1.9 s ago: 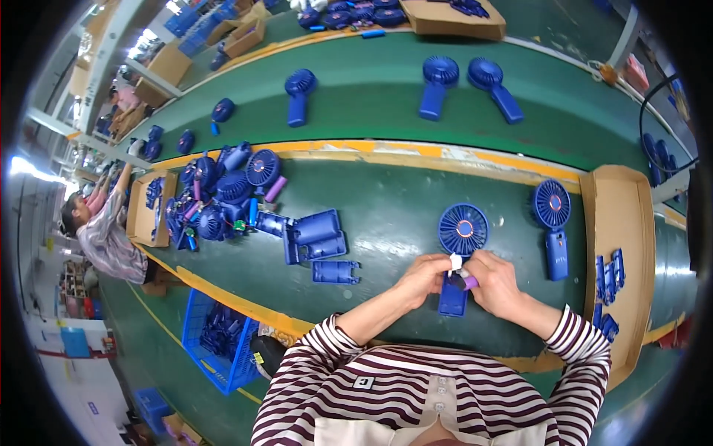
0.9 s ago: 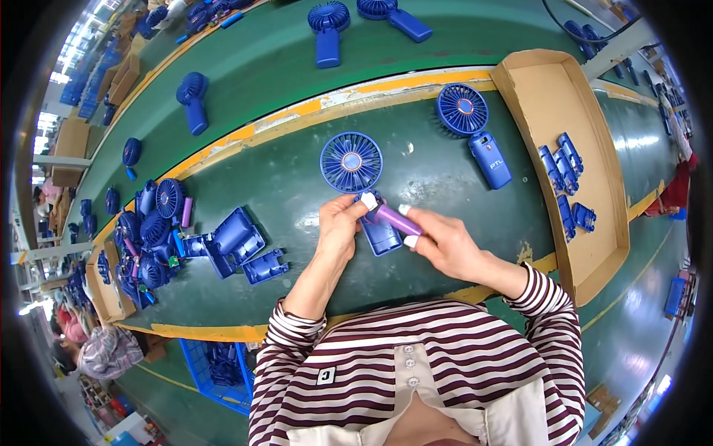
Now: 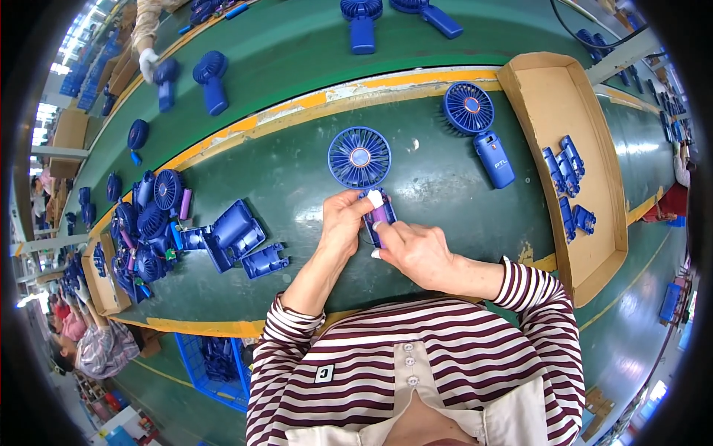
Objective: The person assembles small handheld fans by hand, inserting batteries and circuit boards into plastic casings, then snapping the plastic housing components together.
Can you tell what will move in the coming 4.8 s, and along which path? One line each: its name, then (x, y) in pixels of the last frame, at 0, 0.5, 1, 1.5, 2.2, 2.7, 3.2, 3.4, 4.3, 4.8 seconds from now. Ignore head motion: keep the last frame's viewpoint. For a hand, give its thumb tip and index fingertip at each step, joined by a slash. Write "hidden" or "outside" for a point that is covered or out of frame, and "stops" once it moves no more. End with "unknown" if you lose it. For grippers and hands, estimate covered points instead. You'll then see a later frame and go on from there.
blue handheld fan with handle casing: (367, 182) (358, 187) (348, 178) (341, 180) (358, 189) (362, 196) (372, 184) (369, 192) (375, 198) (376, 197)
purple cylindrical battery: (379, 217) (382, 226) (381, 210) (373, 209) (378, 226) (380, 235) (401, 239) (401, 242) hidden hidden
blue PTL handle cover: (573, 156) (573, 156) (573, 156) (573, 156) (573, 156) (569, 134) (398, 196) (395, 203) (395, 231) (396, 231)
left hand: (373, 197)/(381, 195) (371, 201)/(377, 193) (363, 190)/(366, 179) (355, 192)/(358, 181) (366, 201)/(372, 193) (363, 210)/(373, 204) (380, 217)/(386, 205) (380, 218)/(386, 207) (354, 197)/(386, 197) (362, 196)/(386, 198)
right hand: (383, 256)/(384, 226) (385, 254)/(405, 208) (383, 245)/(400, 198) (376, 221)/(385, 181) (559, 171)/(558, 156) (566, 139)/(571, 129) (416, 206)/(414, 180) (412, 225)/(410, 188) (401, 258)/(401, 215) (397, 257)/(401, 212)

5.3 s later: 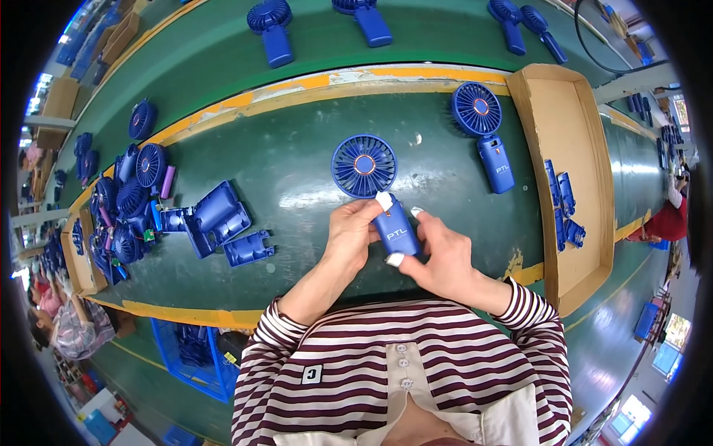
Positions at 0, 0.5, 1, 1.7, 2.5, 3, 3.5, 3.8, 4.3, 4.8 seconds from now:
blue handheld fan with handle casing: (375, 192) (368, 193) (360, 190) (364, 190) (385, 168) (371, 166) (383, 187) (382, 186) (364, 169) (375, 171)
blue PTL handle cover: (396, 229) (388, 231) (384, 232) (392, 227) (402, 213) (393, 205) (404, 217) (401, 213) (387, 206) (398, 213)
left hand: (382, 200)/(388, 201) (378, 201)/(386, 204) (374, 205)/(380, 198) (383, 218)/(390, 198) (380, 196)/(391, 179) (379, 187)/(388, 179) (388, 205)/(396, 198) (388, 204)/(392, 196) (378, 194)/(383, 179) (385, 211)/(387, 182)
right hand: (397, 255)/(417, 216) (391, 242)/(390, 255) (385, 246)/(385, 249) (377, 246)/(388, 218) (397, 219)/(387, 213) (383, 217)/(379, 204) (384, 227)/(386, 214) (377, 219)/(384, 211) (375, 217)/(378, 208) (395, 216)/(378, 213)

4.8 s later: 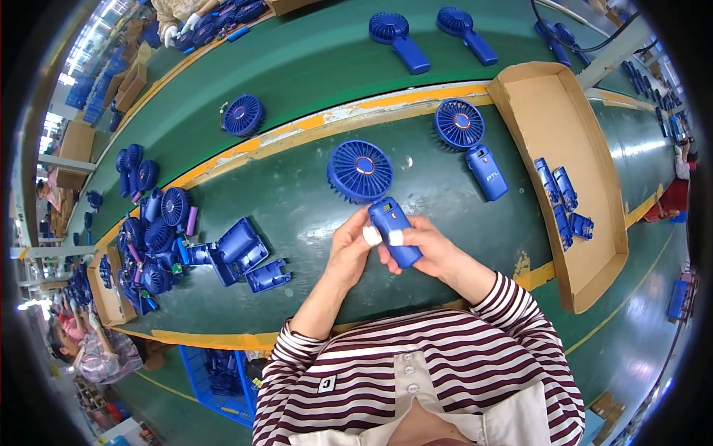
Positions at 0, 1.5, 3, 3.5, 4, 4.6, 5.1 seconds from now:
blue handheld fan with handle casing: (371, 196) (405, 266) (377, 221) (377, 222) (379, 221) (384, 222) (377, 225)
blue PTL handle cover: (396, 232) (411, 302) (427, 204) stops
left hand: (382, 231)/(384, 205) (409, 302)/(416, 268) (375, 241)/(382, 232) (378, 243)/(385, 234) (388, 254)/(392, 236) (393, 255)/(397, 233) (382, 245)/(388, 241)
right hand: (393, 234)/(379, 235) (411, 206)/(409, 199) (400, 246)/(397, 237) (398, 245)/(400, 240) (399, 251)/(399, 242) (406, 248)/(403, 241) (400, 252)/(403, 247)

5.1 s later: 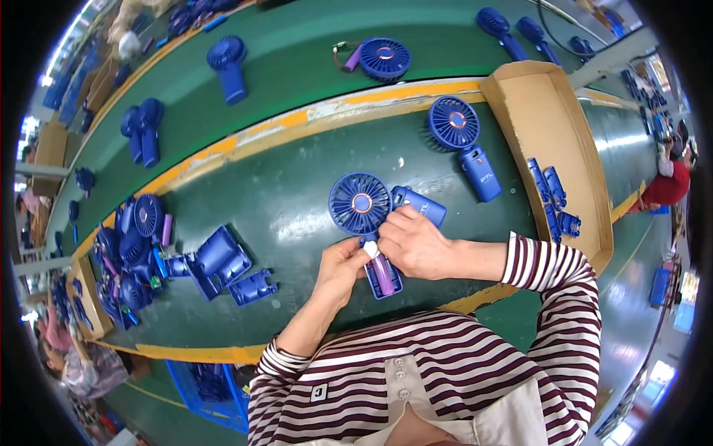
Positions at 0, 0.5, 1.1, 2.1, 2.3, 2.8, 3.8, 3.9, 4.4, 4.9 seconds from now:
blue handheld fan with handle casing: (367, 227) (346, 224) (354, 223) (354, 218) (365, 212) (373, 209) (359, 220) stops
purple cylindrical battery: (382, 274) (366, 266) (377, 262) (379, 262) (391, 249) (400, 248) (387, 259) (386, 258) hidden hidden
blue PTL handle cover: (420, 206) (420, 206) (420, 206) (420, 206) (420, 206) (420, 206) (423, 216) (417, 238) (382, 254) (382, 253)
blue fan head with wired battery: (382, 58) (387, 48) (252, 158) (239, 212) stops
left hand: (372, 247)/(378, 243) (354, 241)/(358, 234) (364, 240)/(369, 227) (363, 238)/(369, 226) (380, 230)/(382, 219) (383, 231)/(389, 217) (352, 226)/(372, 227) (346, 225)/(369, 225) stops
right hand: (392, 255)/(395, 250) (388, 71)/(400, 34) (270, 181)/(253, 117) (382, 247)/(383, 221) (385, 271)/(393, 219) (402, 243)/(407, 209) (427, 237)/(440, 200) (421, 261)/(431, 216) (391, 279)/(389, 234) (391, 275)/(389, 232)

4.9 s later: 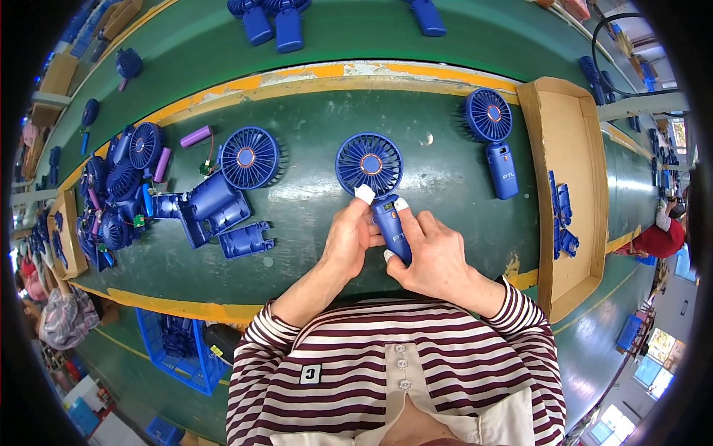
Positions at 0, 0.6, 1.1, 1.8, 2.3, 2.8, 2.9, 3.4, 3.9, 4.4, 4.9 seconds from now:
blue handheld fan with handle casing: (377, 190) (374, 189) (370, 191) (369, 193) (370, 185) (370, 174) (369, 173) (364, 173) (374, 175) (389, 169) (379, 183)
blue PTL handle cover: (393, 229) (394, 233) (392, 234) (395, 237) (400, 221) (398, 209) (398, 207) (399, 204) (407, 206) (416, 214) (410, 209)
left hand: (363, 188)/(388, 196) (387, 200)/(391, 205) (382, 202)/(390, 203) (387, 212)/(392, 201) (390, 206)/(394, 192) (391, 202)/(395, 179) (396, 207)/(395, 178) (396, 211)/(396, 174) (407, 213)/(400, 179) (384, 189)/(399, 179) (394, 204)/(400, 186)
right hand: (398, 253)/(406, 208) (396, 250)/(405, 207) (395, 235)/(393, 247) (389, 247)/(392, 255) (383, 238)/(390, 213) (381, 225)/(388, 214) (382, 226)/(389, 214) (384, 225)/(391, 199) (390, 228)/(392, 203) (406, 225)/(390, 216) (385, 218)/(393, 194)

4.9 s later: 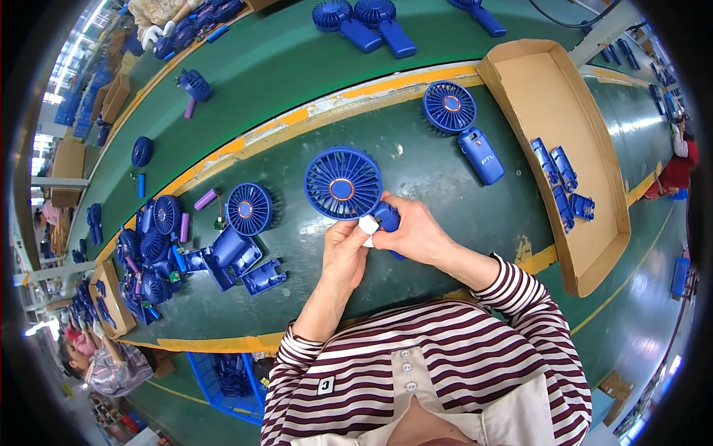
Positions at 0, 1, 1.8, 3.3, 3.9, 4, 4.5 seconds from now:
blue handheld fan with handle casing: (356, 204) (331, 199) (400, 250) (364, 211) (344, 214) stops
blue PTL handle cover: (387, 221) (370, 226) (402, 286) (390, 247) (429, 184) stops
left hand: (372, 220)/(378, 201) (340, 224)/(357, 198) (405, 291)/(415, 266) (382, 246)/(375, 209) (361, 245)/(364, 224) stops
right hand: (370, 234)/(375, 210) (366, 246)/(369, 214) (377, 203)/(373, 205) (380, 235)/(385, 217) (385, 226)/(378, 213) (379, 230)/(374, 221) (377, 231)/(370, 225)

